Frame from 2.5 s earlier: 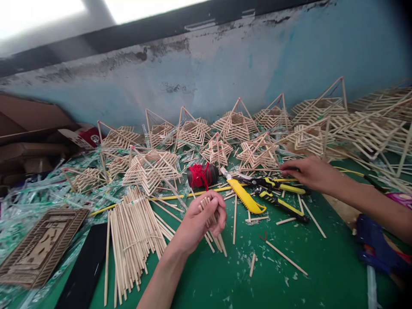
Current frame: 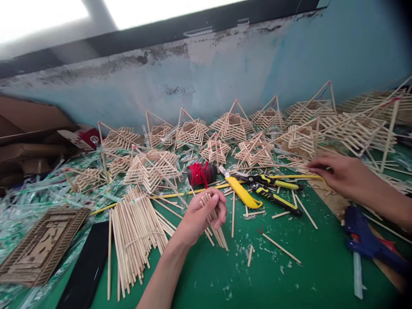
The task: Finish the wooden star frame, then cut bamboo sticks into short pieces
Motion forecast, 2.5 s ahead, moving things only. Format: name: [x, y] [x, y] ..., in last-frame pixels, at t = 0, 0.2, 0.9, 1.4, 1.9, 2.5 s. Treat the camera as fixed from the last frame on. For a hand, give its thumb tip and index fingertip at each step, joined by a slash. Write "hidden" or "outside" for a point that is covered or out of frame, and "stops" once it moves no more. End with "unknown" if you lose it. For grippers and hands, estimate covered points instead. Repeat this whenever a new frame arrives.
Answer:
bundle of short bamboo sticks: [214, 221] [213, 224] [207, 230] [207, 235] [202, 226] [192, 225]
black and yellow cutting pliers: [268, 188] [268, 188] [268, 188] [268, 188] [268, 188] [261, 180]
left hand: [221, 194]/[224, 203] [230, 198]/[232, 198] [210, 192]/[214, 208] [233, 207]/[229, 213] [224, 214]/[223, 209] [215, 211]/[213, 206]
right hand: [311, 169]/[305, 171] [310, 208]/[305, 205] [265, 207]/[267, 188] [277, 244]/[274, 236] [263, 229]/[257, 230] [262, 195]/[261, 189]

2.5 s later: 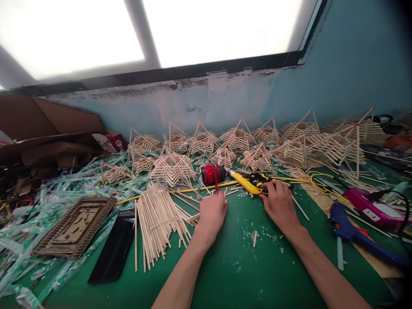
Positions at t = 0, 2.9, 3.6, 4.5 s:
bundle of short bamboo sticks: [206, 215] [236, 221] [235, 224] [243, 220]
left hand: [226, 202]/[223, 200] [241, 221]/[246, 223] [244, 229]/[242, 229] [247, 225]/[253, 224]

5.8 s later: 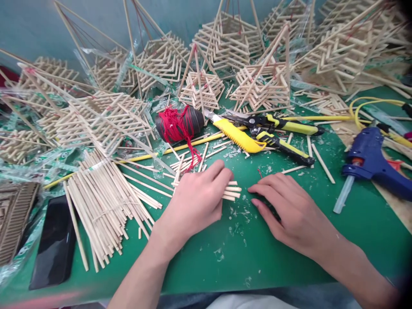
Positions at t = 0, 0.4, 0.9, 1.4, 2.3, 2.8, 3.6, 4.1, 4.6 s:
bundle of short bamboo sticks: [209, 188] [205, 186] [205, 190] [203, 187] [204, 188] [205, 189] [204, 203] [207, 205] [208, 209]
left hand: [214, 190]/[227, 187] [212, 186]/[223, 182] [214, 189]/[223, 187] [212, 187]/[221, 183] [209, 188]/[220, 184] [210, 188]/[220, 185] [210, 209]/[212, 219] [209, 210]/[212, 223] [208, 211]/[214, 225]
right hand: [257, 199]/[250, 194] [245, 200]/[242, 201] [244, 204]/[250, 221] [242, 214]/[235, 210] [243, 219]/[238, 225] [234, 214]/[230, 215] [244, 213]/[233, 214] [239, 217]/[237, 230] [243, 220]/[239, 232]

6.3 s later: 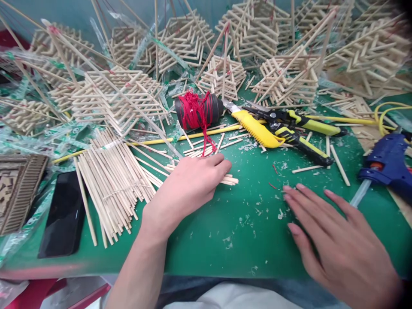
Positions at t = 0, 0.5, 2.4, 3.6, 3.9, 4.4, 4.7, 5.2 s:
right hand: [286, 227]/[278, 200] [262, 204]/[259, 205] [300, 194]/[292, 184] [264, 199]/[257, 197] [268, 200]/[261, 198] [265, 201]/[260, 200] [264, 199]/[258, 199] [279, 197]/[279, 203]

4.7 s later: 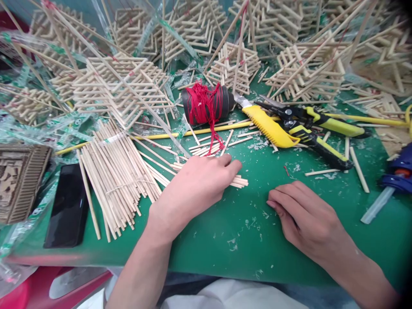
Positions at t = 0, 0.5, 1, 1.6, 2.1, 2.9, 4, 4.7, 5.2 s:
right hand: [273, 202]/[267, 201] [290, 201]/[290, 207] [274, 218]/[268, 218] [293, 211]/[286, 213] [311, 205]/[302, 198] [289, 245]/[272, 210] [280, 225]/[277, 188] [293, 202]/[287, 205] [307, 198]/[303, 182]

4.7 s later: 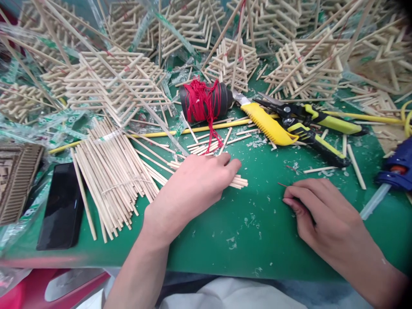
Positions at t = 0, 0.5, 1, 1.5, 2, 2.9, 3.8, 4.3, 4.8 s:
bundle of short bamboo sticks: [210, 174] [209, 174] [209, 174] [209, 173] [210, 174] [230, 193] [230, 191] [237, 194] [219, 174]
left hand: [212, 173]/[224, 176] [211, 172]/[222, 177] [212, 171]/[222, 175] [211, 172]/[224, 174] [212, 173]/[223, 177] [250, 188]/[266, 185] [261, 189]/[265, 192] [263, 190]/[261, 192] [231, 170]/[235, 175]
right hand: [292, 200]/[286, 202] [306, 196]/[302, 180] [253, 223]/[245, 224] [252, 217]/[241, 219] unknown

